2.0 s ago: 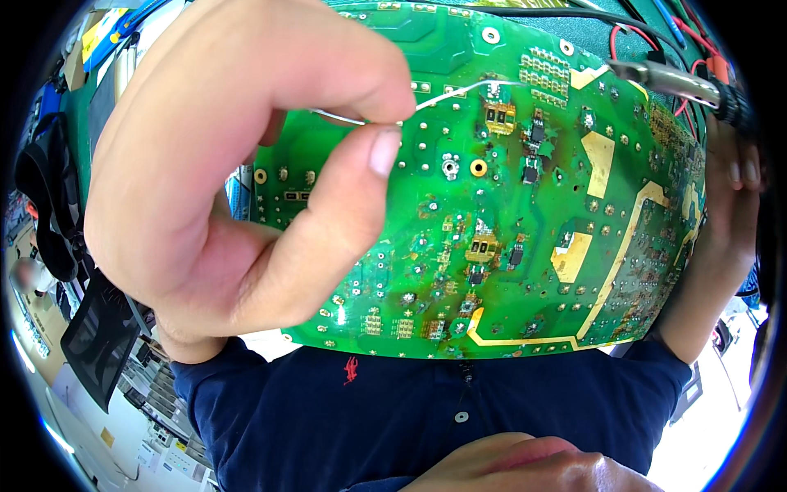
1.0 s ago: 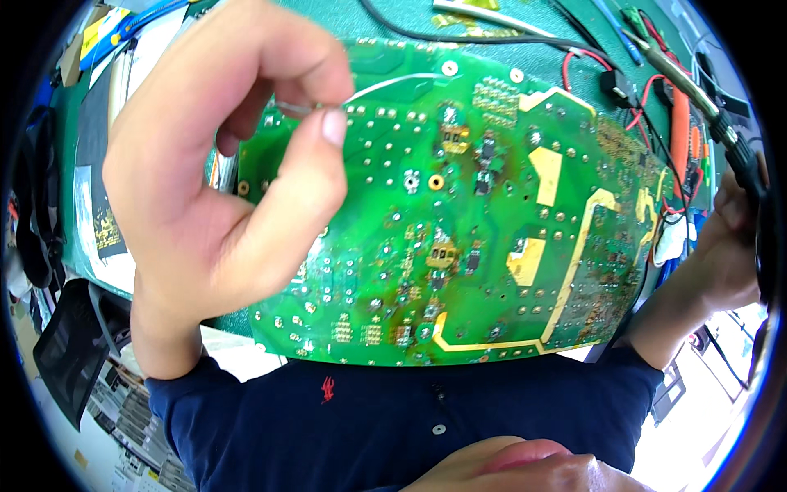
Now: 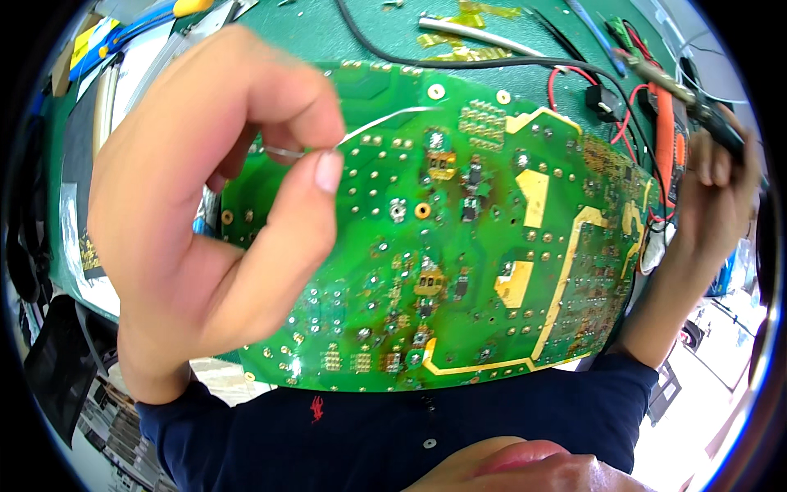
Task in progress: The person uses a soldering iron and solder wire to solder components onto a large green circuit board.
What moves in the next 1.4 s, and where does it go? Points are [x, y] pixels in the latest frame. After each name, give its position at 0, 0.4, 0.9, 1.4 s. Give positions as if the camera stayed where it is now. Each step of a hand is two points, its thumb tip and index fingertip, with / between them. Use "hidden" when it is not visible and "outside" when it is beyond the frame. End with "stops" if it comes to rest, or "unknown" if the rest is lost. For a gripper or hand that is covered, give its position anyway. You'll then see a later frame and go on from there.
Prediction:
thin silver solder wire: [346, 138] [339, 128] [350, 113] [325, 111]
left hand: [304, 155]/[318, 128] [325, 145]/[345, 118] [303, 134]/[320, 114] [300, 126]/[293, 114]

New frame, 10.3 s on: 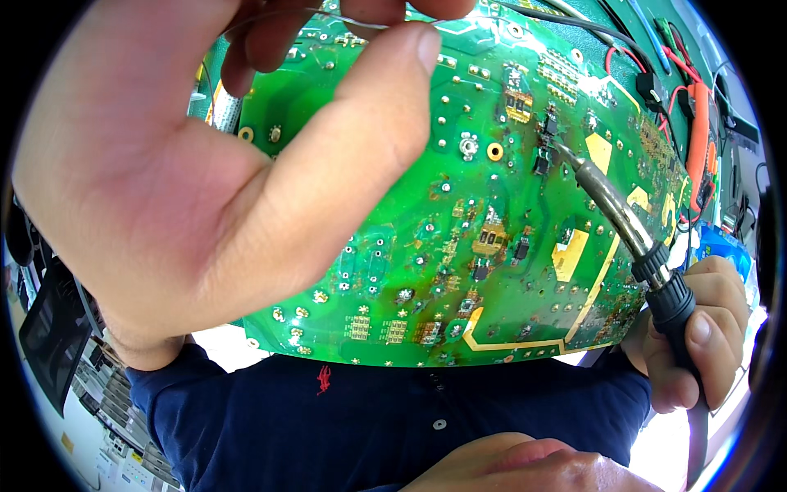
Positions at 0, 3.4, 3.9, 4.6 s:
soldering iron with black handle: [659, 280] [750, 180] stops
thin silver solder wire: hidden hidden [516, 12] [470, 46]

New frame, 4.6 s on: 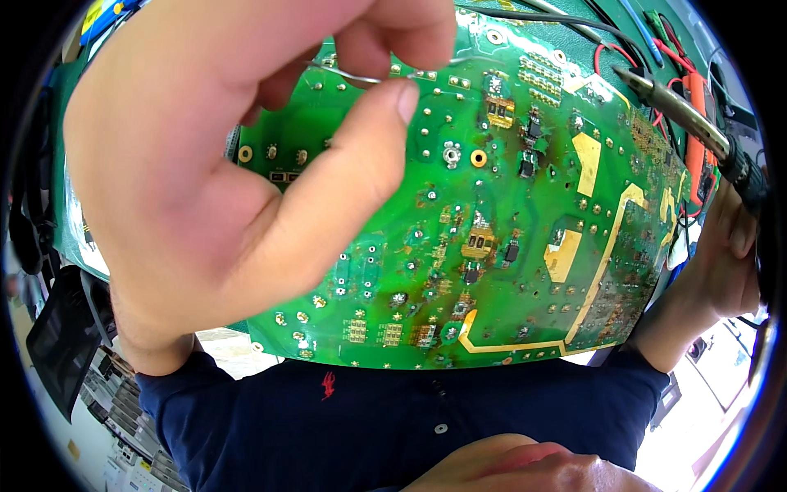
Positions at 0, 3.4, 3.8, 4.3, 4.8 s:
soldering iron with black handle: [740, 169] [701, 116] [717, 73] hidden hidden
thin silver solder wire: [412, 75] [511, 79] outside outside outside
left hand: [393, 86]/[446, 53] [424, 82]/[490, 72] [344, 24]/outside outside outside

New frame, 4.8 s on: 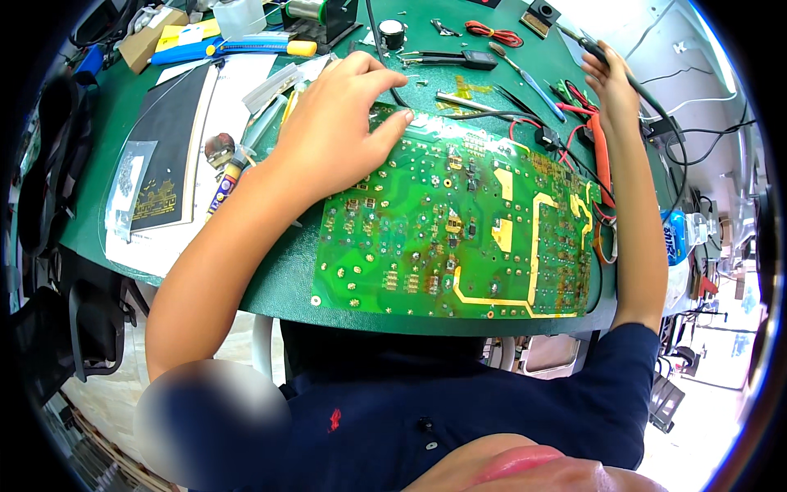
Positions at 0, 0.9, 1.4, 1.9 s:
soldering iron with black handle: [593, 49] [577, 35] hidden hidden
left hand: [400, 112]/[397, 82] [411, 127]/[412, 92] [410, 122]/[412, 89] [416, 115]/[416, 92]
right hand: [610, 54]/[598, 46] [583, 33]/[576, 35] [604, 41]/[591, 38] [647, 138]/[622, 123]

